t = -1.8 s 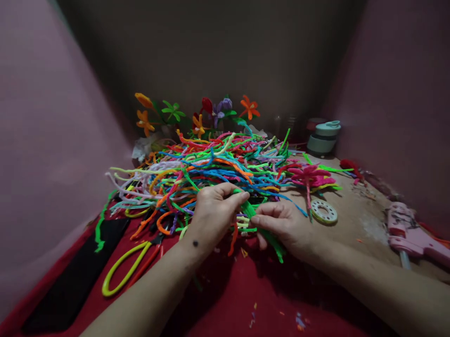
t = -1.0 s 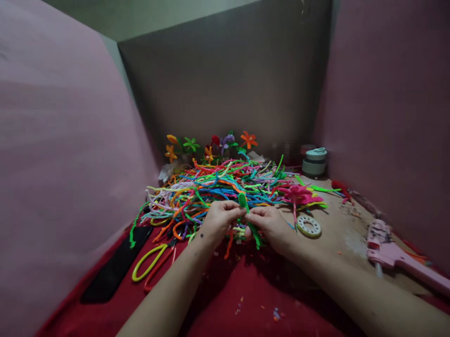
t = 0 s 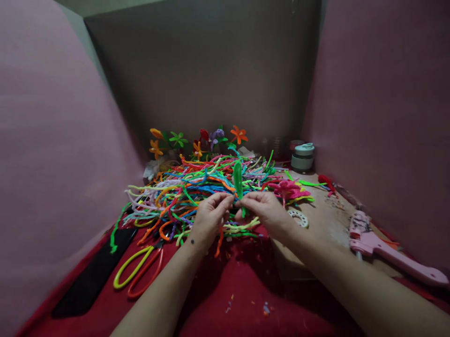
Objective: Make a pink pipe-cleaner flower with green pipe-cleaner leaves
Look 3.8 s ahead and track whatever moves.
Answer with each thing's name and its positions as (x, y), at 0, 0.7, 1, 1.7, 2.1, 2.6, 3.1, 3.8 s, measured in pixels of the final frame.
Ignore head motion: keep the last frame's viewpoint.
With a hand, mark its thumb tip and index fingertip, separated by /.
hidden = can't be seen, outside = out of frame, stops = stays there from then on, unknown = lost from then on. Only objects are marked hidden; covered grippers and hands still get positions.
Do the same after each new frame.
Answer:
green pipe-cleaner leaf: (238, 182) (275, 168) (272, 170) (265, 189) (266, 191) (267, 198) stops
left hand: (234, 199)/(234, 205) (221, 198)/(219, 204) (231, 204)/(230, 211) (247, 222)/(249, 229) (225, 204)/(222, 212) (194, 189)/(198, 192) (187, 198)/(186, 198) (220, 222)/(221, 206)
right hand: (239, 200)/(238, 208) (272, 182)/(278, 181) (269, 182)/(274, 181) (270, 203)/(266, 190) (269, 207)/(269, 207) (246, 244)/(248, 244) (254, 227)/(252, 236) (237, 218)/(234, 219)

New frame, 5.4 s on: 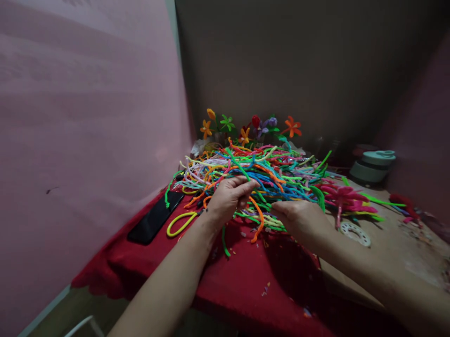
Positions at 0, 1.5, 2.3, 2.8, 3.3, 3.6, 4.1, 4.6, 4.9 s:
green pipe cleaner: (243, 172) (254, 221) (293, 173) (299, 174) (304, 181) (318, 183) (311, 184) (319, 183) (341, 176)
green pipe cleaner: (224, 234) (224, 234) (224, 234) hidden hidden hidden (273, 193) (265, 199) (267, 215)
left hand: (258, 185)/(257, 190) (245, 176)/(250, 178) (197, 159)/(202, 160) (259, 198)/(260, 199) (259, 205)/(258, 206) (259, 200)/(259, 204) (259, 193)/(260, 196) (256, 217)/(260, 221) (263, 216)/(258, 223)
right hand: (273, 211)/(275, 217) (263, 264)/(258, 252) (289, 197)/(282, 203) (300, 195)/(293, 201) (300, 198)/(292, 204) (308, 192)/(301, 195) (298, 198)/(297, 199) (307, 195)/(304, 195) (321, 188)/(318, 187)

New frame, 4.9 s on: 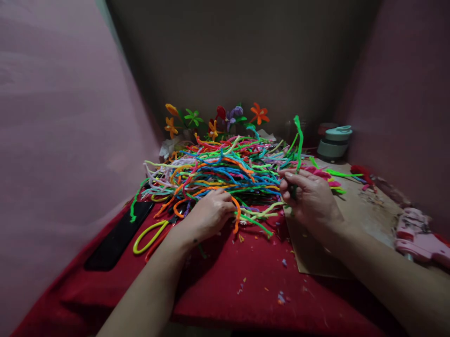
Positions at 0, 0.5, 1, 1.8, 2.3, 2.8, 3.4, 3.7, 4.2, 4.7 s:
green pipe cleaner: (300, 159) (271, 174) (316, 154) (314, 151) (312, 145) (299, 152) (262, 191) (253, 197) stops
green pipe cleaner: (236, 212) (240, 190) (244, 183) (274, 195) (271, 215) (262, 221) (250, 196) stops
left hand: (236, 212)/(232, 220) (233, 196)/(233, 202) (223, 194)/(222, 202) (256, 212)/(255, 215) (258, 203)/(267, 204) (267, 225)/(267, 231) (256, 198)/(254, 192) (255, 201)/(253, 196) (256, 199)/(256, 197) (253, 196)/(253, 192)
right hand: (283, 175)/(282, 174) (261, 195)/(257, 184) (304, 157)/(303, 163) (307, 156)/(307, 164) (302, 155)/(299, 168) (290, 163)/(285, 174) (261, 195)/(258, 201) (260, 203)/(253, 207) (258, 208)/(254, 213) (260, 208)/(255, 210)

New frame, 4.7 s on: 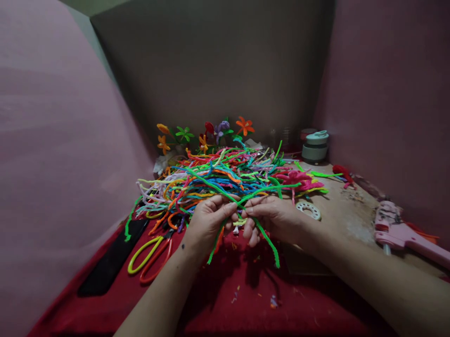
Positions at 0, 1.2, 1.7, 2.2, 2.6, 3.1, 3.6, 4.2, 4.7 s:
green pipe cleaner: (240, 206) (240, 209) (240, 209) (244, 208) (246, 202) (249, 210) (244, 211) (240, 255) (244, 277)
green pipe cleaner: (239, 204) (239, 208) (240, 208) (244, 208) (246, 204) (248, 211) (246, 210) (243, 246) (249, 259)
left hand: (238, 204)/(240, 201) (239, 206)/(239, 207) (239, 206)/(240, 211) (248, 214)/(249, 199) (244, 218)/(247, 207) (215, 194)/(212, 198) (220, 193)/(223, 193) (235, 203)/(245, 201) (245, 208)/(256, 211)
right hand: (246, 215)/(242, 217) (244, 218)/(240, 215) (244, 212)/(241, 215) (242, 207)/(247, 212) (247, 198)/(253, 205) (251, 213)/(249, 209) (246, 208)/(245, 217) (240, 249)/(236, 267) (248, 269)/(244, 317)

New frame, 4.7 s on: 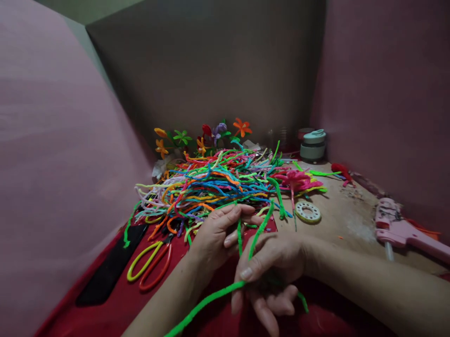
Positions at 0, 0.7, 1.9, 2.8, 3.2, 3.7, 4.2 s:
green pipe cleaner: (244, 281) (237, 226) (239, 201) (243, 215) (243, 206) (245, 201) (239, 209)
green pipe cleaner: (248, 262) (237, 226) (239, 201) (243, 214) (243, 206) (245, 201) (239, 209)
left hand: (244, 210)/(255, 213) (217, 195)/(225, 191) (207, 192)/(209, 189) (204, 194)/(208, 189) (206, 194)/(210, 189) (204, 194)/(208, 188) (207, 194)/(212, 191)
right hand: (248, 273)/(245, 323) (241, 220)/(246, 262) (250, 197)/(237, 193) (246, 218)/(237, 213) (251, 213)/(240, 202) (251, 193)/(242, 203) (247, 204)/(233, 201)

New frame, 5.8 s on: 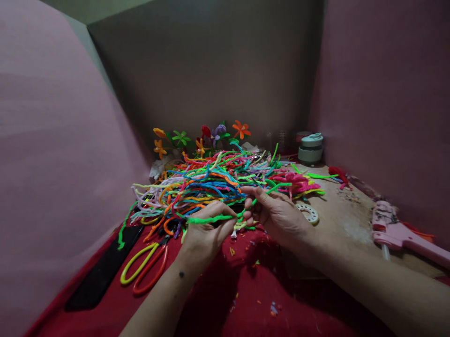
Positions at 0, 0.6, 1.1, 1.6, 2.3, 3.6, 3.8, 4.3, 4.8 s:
green pipe cleaner: (238, 216) (234, 218) (236, 220) (241, 220) (245, 212) (232, 216) (234, 217) (235, 221) (231, 226)
green pipe cleaner: (240, 215) (237, 217) (237, 218) (241, 220) (245, 212) (232, 216) (234, 217) (235, 221) (231, 226)
left hand: (238, 219)/(238, 222) (236, 222)/(238, 226) (234, 224)/(238, 229) (240, 232)/(243, 239) (246, 225)/(243, 234) (232, 224)/(232, 231) (235, 225)/(236, 233) (238, 231)/(229, 241) (235, 237)/(222, 246)
right hand: (255, 188)/(242, 189) (256, 190)/(242, 192) (241, 216)/(230, 207) (242, 207)/(238, 223) (259, 188)/(250, 190) (247, 213)/(241, 217) (243, 221)/(237, 226) (243, 222)/(239, 229) (240, 229)/(223, 226)

